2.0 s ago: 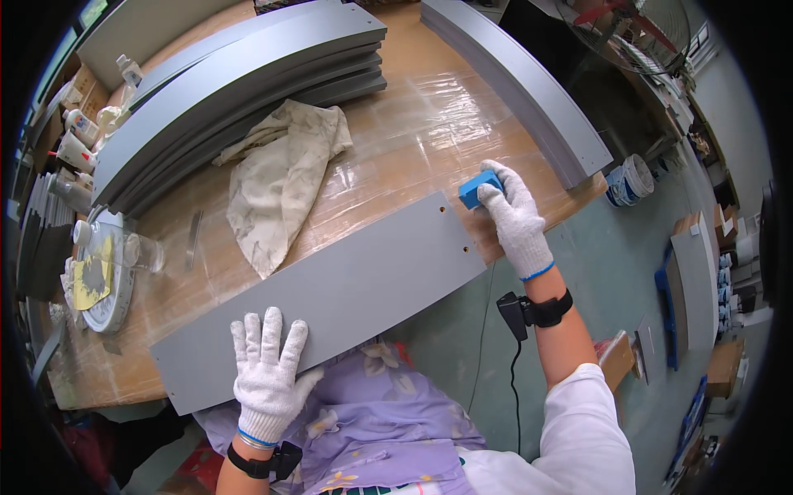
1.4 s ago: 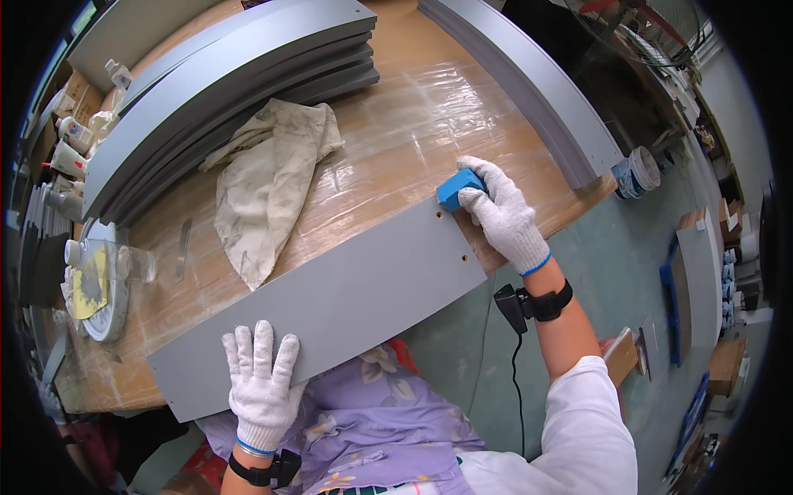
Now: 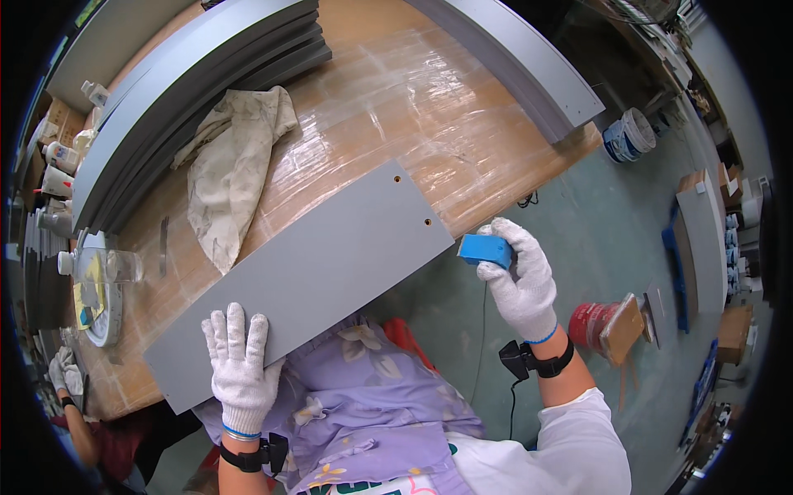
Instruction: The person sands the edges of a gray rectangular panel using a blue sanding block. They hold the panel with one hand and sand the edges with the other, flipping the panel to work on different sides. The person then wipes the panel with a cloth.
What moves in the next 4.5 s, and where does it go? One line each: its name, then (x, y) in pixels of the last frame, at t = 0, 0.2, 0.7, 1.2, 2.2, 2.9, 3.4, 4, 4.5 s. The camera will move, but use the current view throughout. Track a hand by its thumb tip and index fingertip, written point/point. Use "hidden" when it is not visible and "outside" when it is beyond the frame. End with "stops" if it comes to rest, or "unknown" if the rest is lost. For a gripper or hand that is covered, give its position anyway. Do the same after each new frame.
gray rectangular panel: (301, 275) (300, 276) (295, 284) (283, 292) (222, 338) (189, 362) (174, 382) (165, 385) (163, 377)
blue sanding block: (484, 250) (430, 281) (410, 293) (341, 335) (251, 386) (226, 400) (193, 413) (162, 410) (172, 414)
left hand: (273, 361)/(260, 317) (272, 360)/(261, 315) (278, 363)/(263, 318) (183, 399)/(159, 387) (182, 401)/(178, 381) (175, 404)/(184, 380) (173, 410)/(185, 382) (170, 405)/(193, 391) (172, 406)/(198, 387)
right hand: (478, 265)/(494, 225) (424, 295)/(445, 259) (399, 309)/(417, 276) (347, 344)/(337, 325) (271, 388)/(232, 384) (246, 404)/(207, 399) (211, 417)/(178, 411) (169, 412)/(149, 401) (174, 409)/(157, 406)

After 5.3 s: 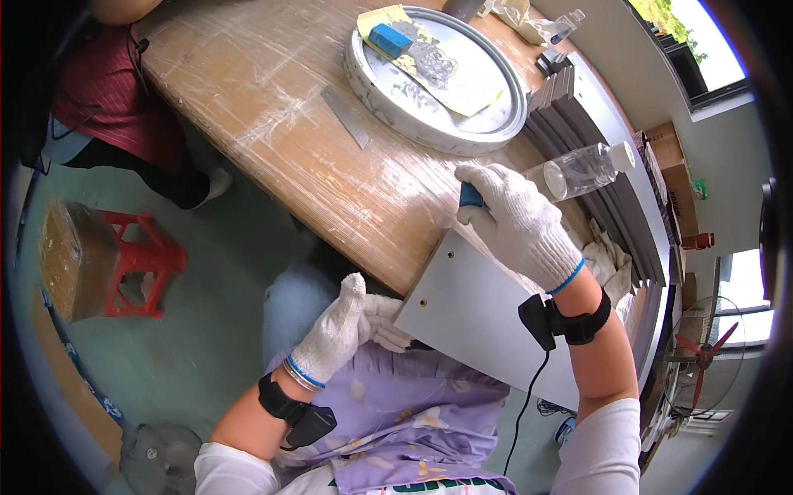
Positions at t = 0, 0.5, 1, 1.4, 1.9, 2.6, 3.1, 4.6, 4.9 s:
gray rectangular panel: (514, 322) (505, 331) (501, 330) (502, 329) (509, 340) (505, 347) (488, 360) (482, 358) (481, 355)
blue sanding block: (472, 194) (466, 225) (458, 224) (482, 247) (508, 273) (568, 320) (547, 313) (607, 362) (588, 345)
left hand: (352, 276)/(409, 315) (407, 331)/(410, 328) (409, 330)/(409, 329) (408, 329)/(410, 326) (398, 328)/(400, 320) (431, 358)/(445, 360) (410, 358)/(429, 362) (389, 344)/(407, 344) (389, 337)/(409, 339)
right hand: (465, 219)/(463, 180) (467, 235)/(468, 197) (457, 237)/(462, 197) (483, 253)/(482, 220) (507, 275)/(510, 247) (565, 314)/(570, 306) (542, 325)/(549, 299) (601, 363)/(612, 347) (587, 353)/(598, 334)

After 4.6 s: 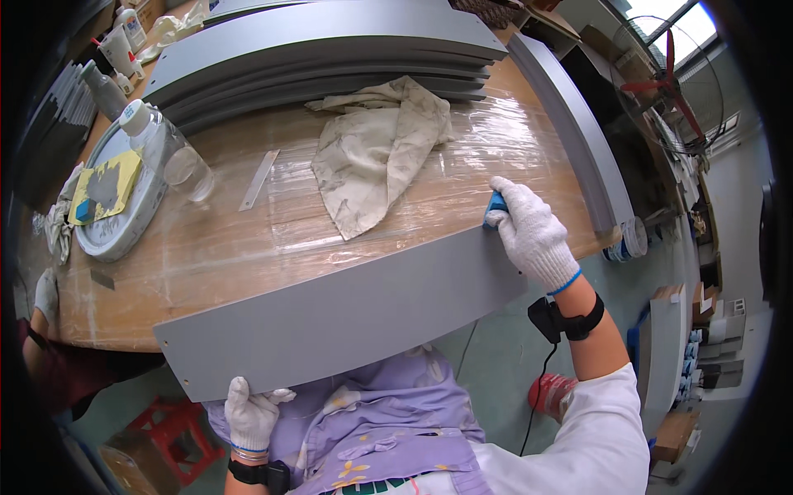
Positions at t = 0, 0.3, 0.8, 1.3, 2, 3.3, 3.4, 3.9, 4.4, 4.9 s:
gray rectangular panel: (349, 318) (347, 314) (353, 306) (350, 310) (314, 315) (322, 298) (320, 299) (313, 314) (306, 312) (306, 299)
blue sanding block: (496, 207) (433, 218) (526, 188) (520, 202) (174, 305) (230, 252) (162, 251) (107, 228) (115, 194) (123, 206)
left hand: (233, 378)/(253, 366) (224, 375)/(246, 363) (226, 372)/(239, 363) (229, 373)/(246, 363) (260, 371)/(278, 360) (240, 379)/(258, 360) (241, 382)/(260, 363) (250, 384)/(273, 365) (250, 383)/(268, 369) (254, 372)/(269, 355)
right hand: (485, 216)/(486, 185) (440, 228)/(434, 194) (521, 196)/(520, 171) (525, 200)/(526, 175) (191, 312)/(173, 283) (249, 263)/(245, 217) (182, 272)/(172, 219) (123, 247)/(114, 209) (136, 221)/(126, 180) (202, 344)/(201, 310)

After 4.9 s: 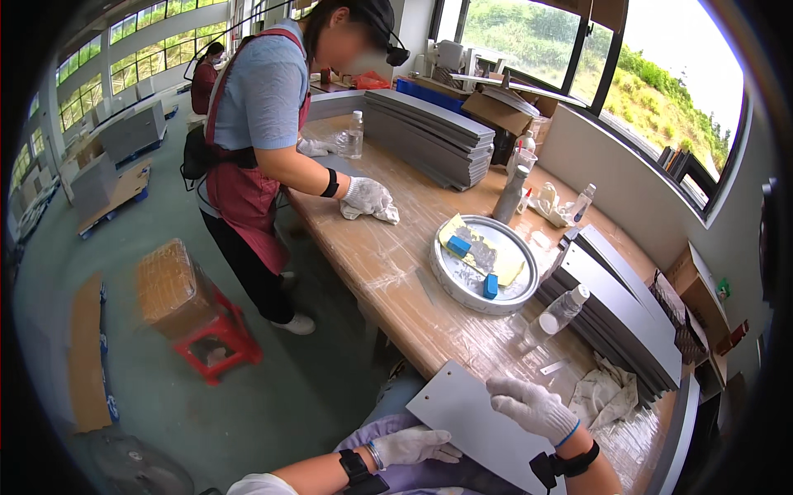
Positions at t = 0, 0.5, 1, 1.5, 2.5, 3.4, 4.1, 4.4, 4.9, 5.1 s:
gray rectangular panel: (498, 433) (507, 429) (521, 431) (651, 374) (684, 461) (683, 446) stops
gray rectangular panel: (626, 309) (626, 309) (626, 309) (626, 309) (626, 309) (626, 309) (622, 315) (615, 305) (585, 402) (553, 454)
left hand: (447, 434)/(464, 437) (424, 400)/(426, 382) (483, 447)/(507, 427) (585, 448)/(588, 435) (591, 471)/(588, 467) (564, 401)/(564, 396) (555, 252)/(546, 252) (546, 225)/(545, 229) (520, 325)/(521, 321) (486, 392)/(489, 389)
right hand: (498, 402)/(495, 386) (541, 483)/(533, 479) (560, 475)/(550, 471) outside/(511, 493) unknown

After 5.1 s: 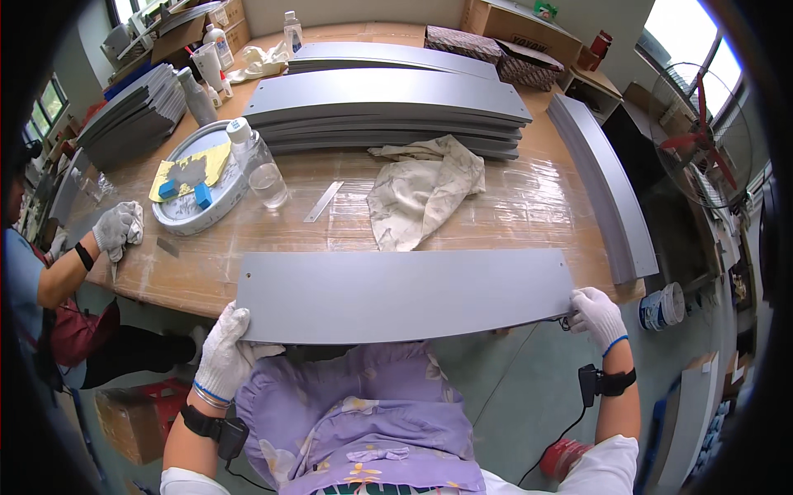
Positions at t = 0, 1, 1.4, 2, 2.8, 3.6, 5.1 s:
gray rectangular panel: (406, 295) (396, 296) (368, 303) (354, 298) (387, 301) stops
stained off-white cloth: (421, 186) (529, 210) (329, 299) (392, 326) (426, 292) stops
left hand: (237, 306)/(252, 294) (257, 326)/(281, 322) (258, 330)/(278, 327) (254, 303)/(253, 302) (261, 300)/(254, 298) stops
right hand: (576, 291)/(574, 289) (601, 204)/(589, 193) (341, 307)/(351, 254) (462, 296)/(440, 271) (457, 304)/(439, 272) stops

